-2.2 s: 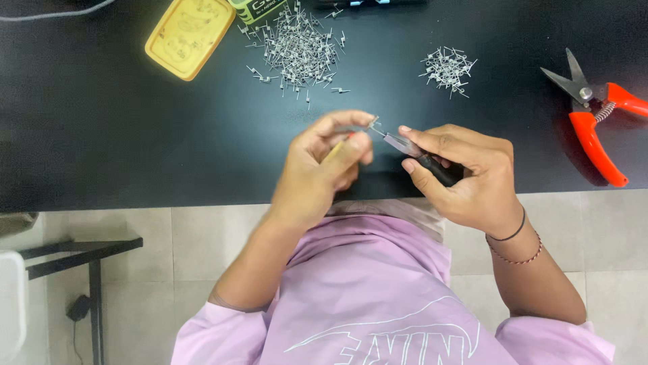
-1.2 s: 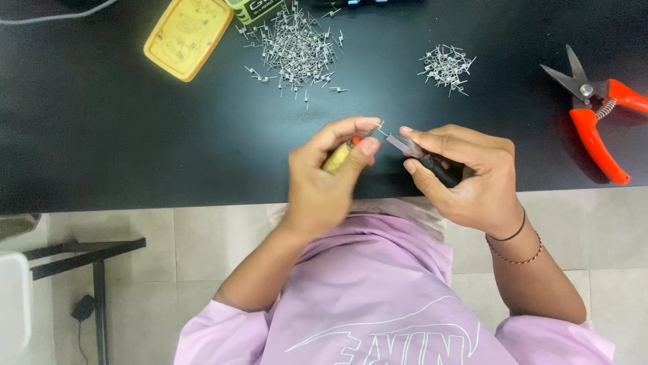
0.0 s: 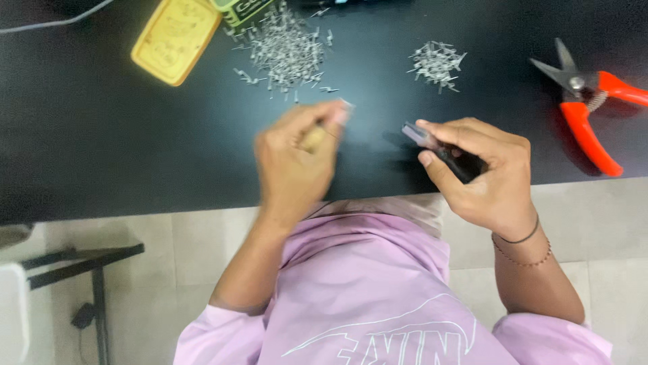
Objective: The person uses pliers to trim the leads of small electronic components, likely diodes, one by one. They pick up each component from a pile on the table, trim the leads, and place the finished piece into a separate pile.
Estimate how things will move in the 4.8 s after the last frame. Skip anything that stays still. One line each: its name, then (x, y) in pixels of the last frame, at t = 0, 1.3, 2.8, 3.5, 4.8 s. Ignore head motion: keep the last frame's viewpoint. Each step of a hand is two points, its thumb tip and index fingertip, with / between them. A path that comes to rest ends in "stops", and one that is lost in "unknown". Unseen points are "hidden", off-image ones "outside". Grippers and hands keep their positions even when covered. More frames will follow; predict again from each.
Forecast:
black-handled pliers: (435, 145) (470, 146) (407, 162) (414, 159) (409, 156)
wooden-handled awl: (315, 137) (363, 171) (329, 161) (323, 158) (331, 150)
small wire-lead component: hidden (417, 143) (368, 136) (359, 122) (368, 125)
left hand: (340, 117)/(344, 108) (408, 164)/(412, 142) (360, 137)/(355, 146) (354, 141)/(360, 126) (359, 138)/(360, 121)
right hand: (422, 151)/(419, 128) (414, 150)/(429, 143) (396, 170)/(392, 140) (398, 163)/(397, 137) (398, 161)/(393, 138)

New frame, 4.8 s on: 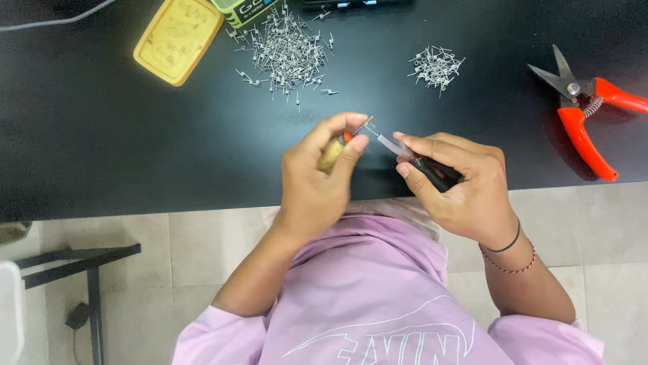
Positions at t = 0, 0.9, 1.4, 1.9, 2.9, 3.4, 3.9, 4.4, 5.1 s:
black-handled pliers: (412, 158) (416, 160) (417, 161) (417, 160) (427, 184) (443, 164) (434, 137) stops
red-handled snips: (581, 98) (581, 98) (581, 98) (581, 98) (581, 98) (581, 98) (581, 98) (630, 70) (436, 181)
wooden-handled awl: (333, 151) (349, 162) (345, 161) (341, 159) hidden hidden (317, 178) (365, 155) hidden
small wire-lead component: (371, 127) (379, 133) (379, 140) (378, 136) (364, 159) (353, 248) (341, 176) (364, 105) (413, 101)
left hand: (361, 140)/(362, 122) (371, 141)/(370, 135) (366, 150)/(373, 141) (369, 138)/(374, 135) (354, 168)/(361, 159) (352, 246)/(351, 236) (344, 177)/(340, 174) (359, 124)/(363, 106) (415, 121)/(409, 98)
right hand: (400, 163)/(396, 140) (403, 166)/(399, 142) (402, 166)/(400, 141) (404, 169)/(401, 142) (415, 175)/(421, 160) (437, 167)/(435, 142) (548, 120)/(601, 78) (606, 76)/outside (448, 198)/(413, 154)

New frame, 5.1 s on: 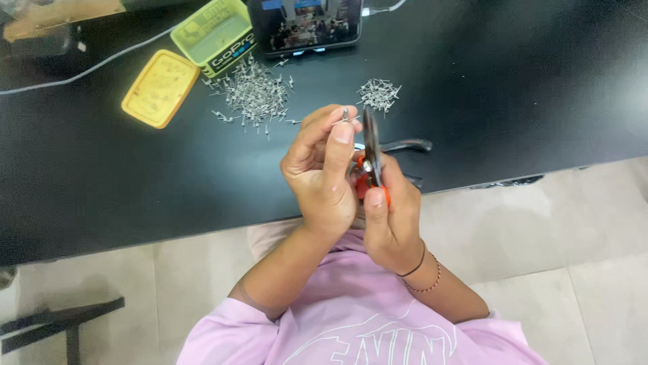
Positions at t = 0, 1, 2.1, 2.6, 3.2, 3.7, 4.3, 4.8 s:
black-handled pliers: (390, 148) (390, 148) (390, 148) (390, 148) (410, 105) (416, 106) (399, 145) (369, 168)
red-handled snips: (372, 176) (368, 171) (486, 128) (483, 107) stops
wooden-handled awl: hidden hidden (222, 162) (224, 144) (232, 152) (228, 141) (308, 179) (289, 176)
small wire-lead component: (345, 117) (358, 118) hidden hidden hidden hidden hidden hidden
small wire-lead component: hidden hidden hidden hidden hidden hidden (350, 143) (323, 147)
left hand: (349, 131)/(342, 115) (357, 130)/(351, 116) (242, 148)/(237, 131) (247, 133)/(249, 117) (255, 142)/(256, 130) (252, 128)/(253, 112) (342, 169)/(345, 145) (316, 156)/(318, 143)
right hand: (380, 188)/(356, 160) (377, 181)/(354, 171) (471, 139)/(483, 106) (382, 171)/(391, 127) (410, 115)/(402, 91) (406, 109)/(403, 98) (350, 144)/(357, 142) (344, 180)/(355, 150)

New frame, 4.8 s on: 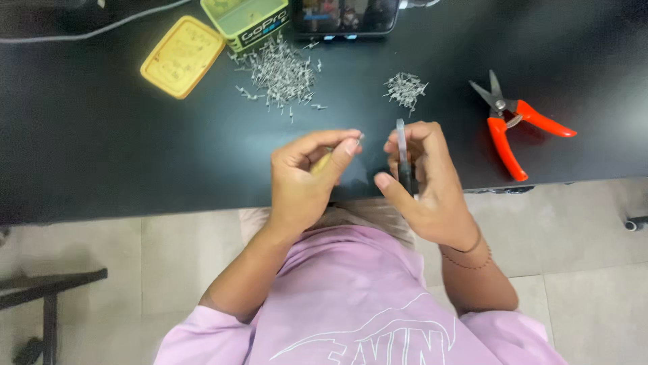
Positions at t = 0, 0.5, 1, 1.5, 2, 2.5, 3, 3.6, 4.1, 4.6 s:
black-handled pliers: (404, 162) (392, 164) (389, 165) (385, 164) (390, 161) (382, 160) (378, 158) (383, 160) stops
wooden-handled awl: (322, 162) (312, 165) (313, 168) (313, 163) (306, 161) (310, 163) (313, 160) (313, 161) (319, 152) (327, 144)
small wire-lead component: (360, 137) (348, 139) (353, 142) (350, 139) (343, 134) (343, 131) (347, 129) (349, 131) (345, 127) (345, 127)
left hand: (353, 144)/(356, 132) (343, 148)/(344, 135) (345, 152)/(345, 139) (341, 143)/(339, 147) (334, 139)/(342, 131) (345, 150)/(346, 132) (347, 144)/(351, 128) (347, 143)/(348, 128) (343, 134)/(339, 123) (342, 132)/(342, 119)
right hand: (379, 172)/(392, 142) (372, 169)/(373, 151) (374, 168)/(374, 149) (373, 169)/(369, 151) (378, 167)/(374, 146) (365, 160)/(366, 138) (373, 166)/(359, 147) (367, 164)/(366, 144) (373, 168)/(370, 150) (376, 168)/(371, 151)

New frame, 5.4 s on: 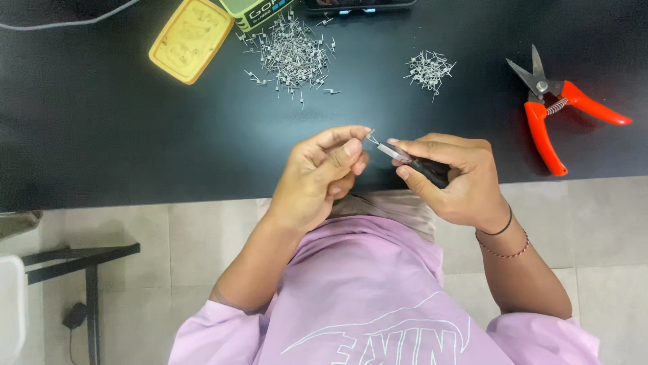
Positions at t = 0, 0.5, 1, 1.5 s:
left hand: (356, 145)/(366, 134) (360, 144)/(368, 133) (361, 142)/(370, 132) (372, 138)/(373, 129)

